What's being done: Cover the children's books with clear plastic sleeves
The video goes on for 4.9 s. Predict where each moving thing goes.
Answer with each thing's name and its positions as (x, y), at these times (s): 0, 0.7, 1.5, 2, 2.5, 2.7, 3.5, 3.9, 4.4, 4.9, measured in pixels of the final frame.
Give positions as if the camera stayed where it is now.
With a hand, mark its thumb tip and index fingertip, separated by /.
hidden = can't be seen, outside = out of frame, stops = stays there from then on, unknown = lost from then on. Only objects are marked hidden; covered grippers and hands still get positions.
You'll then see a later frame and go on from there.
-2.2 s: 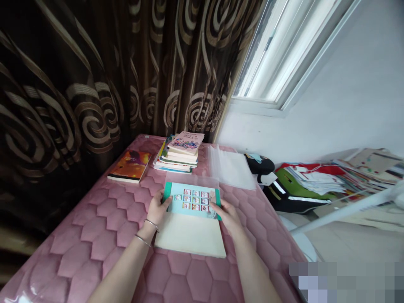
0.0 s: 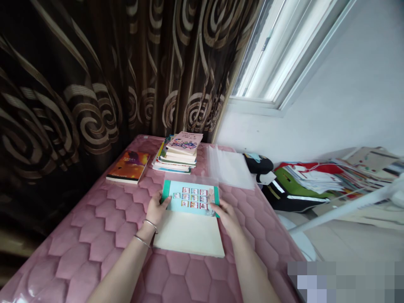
left hand: (172, 196)/(168, 193) (170, 198)/(168, 194) (170, 197)/(168, 194) (171, 196)/(168, 194) (170, 198)/(167, 195) (170, 198)/(168, 195) (171, 197)/(168, 198) stops

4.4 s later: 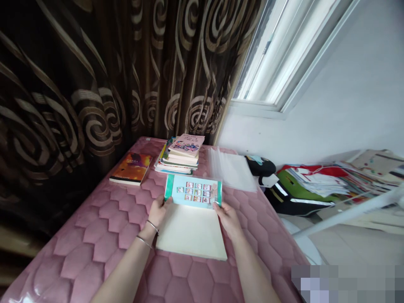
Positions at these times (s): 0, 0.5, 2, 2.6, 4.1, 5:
green-covered children's book: (192, 212) (191, 210) (192, 209) (193, 211) (192, 227) (191, 228)
clear plastic book sleeve: (193, 189) (193, 188) (194, 187) (194, 188) (193, 198) (191, 201)
left hand: (173, 198)/(170, 202) (173, 198)/(171, 200) (171, 196)/(168, 202) (169, 200)/(165, 195) (162, 207)/(156, 204) (164, 208)/(164, 200)
right hand: (213, 203)/(208, 200) (213, 204)/(208, 201) (213, 203)/(209, 202) (213, 203)/(209, 203) (214, 213)/(211, 213) (212, 211)/(214, 202)

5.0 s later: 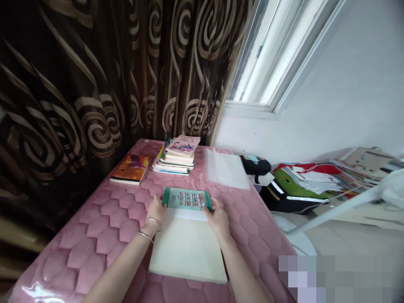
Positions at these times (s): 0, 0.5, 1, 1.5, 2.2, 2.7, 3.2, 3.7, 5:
left hand: (162, 205)/(162, 198) (182, 208)/(188, 200) (186, 201)/(182, 188) (184, 202)/(183, 189) (179, 199)/(175, 189) (184, 202)/(181, 190) (184, 202)/(181, 189) (173, 196)/(167, 187) (183, 200)/(178, 189)
right hand: (207, 207)/(209, 199) (206, 208)/(204, 205) (207, 207)/(205, 204) (183, 199)/(188, 192) (195, 199)/(203, 192) (195, 199)/(203, 192) (190, 198)/(194, 191) unknown

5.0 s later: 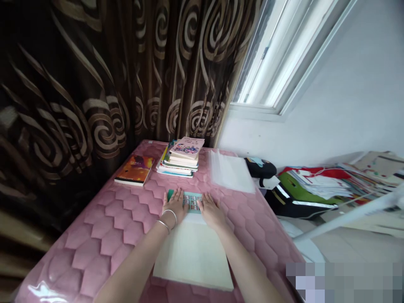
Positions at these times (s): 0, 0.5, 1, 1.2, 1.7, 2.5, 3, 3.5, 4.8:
left hand: (187, 203)/(182, 191) (168, 209)/(165, 196) (168, 209)/(162, 196) (168, 209)/(160, 196) (168, 209)/(161, 197) (169, 209)/(161, 197) (168, 209)/(160, 196) (200, 224)/(198, 209) (219, 230)/(211, 213)
right hand: (200, 201)/(204, 195) (192, 201)/(198, 195) (168, 189)/(176, 191) (169, 190)/(177, 188) (167, 195)/(176, 192) (168, 195)/(174, 194) (188, 217)/(187, 206) (205, 214)/(202, 214) (213, 213)/(218, 209)

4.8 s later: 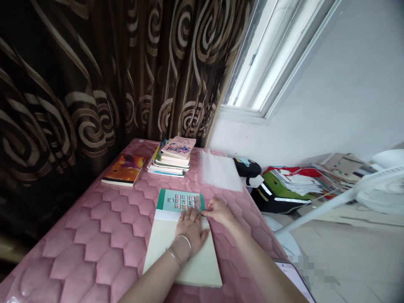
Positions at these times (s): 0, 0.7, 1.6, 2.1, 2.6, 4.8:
green-covered children's book: (181, 226) (181, 225) (183, 226) (181, 226) (182, 226) (187, 220)
clear plastic book sleeve: (181, 201) (181, 201) (182, 202) (180, 202) (181, 202) (208, 217)
left hand: (209, 228)/(201, 212) (209, 228)/(201, 212) (186, 208)/(183, 197) (176, 203)/(175, 192) (164, 201)/(162, 188) (196, 231)/(195, 216)
right hand: (203, 212)/(208, 208) (201, 206)/(206, 203) (200, 194)/(205, 199) (174, 200)/(174, 194) (192, 201)/(195, 196) (213, 211)/(209, 214)

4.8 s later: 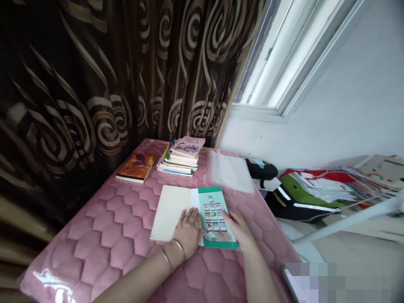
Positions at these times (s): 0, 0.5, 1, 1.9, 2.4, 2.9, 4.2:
green-covered children's book: (194, 217) (183, 216) (174, 213) (175, 218) (177, 215) stops
clear plastic book sleeve: (216, 216) (197, 211) (174, 213) (175, 218) (177, 215) stops
left hand: (203, 229)/(202, 214) (189, 212)/(193, 205) (163, 209)/(159, 217) (157, 206)/(158, 209) stops
right hand: (220, 210)/(217, 214) (195, 209)/(192, 199) (168, 223)/(174, 206) (162, 194)/(160, 187) (172, 201)/(175, 191) (161, 216)/(169, 201) (175, 200)/(176, 189)

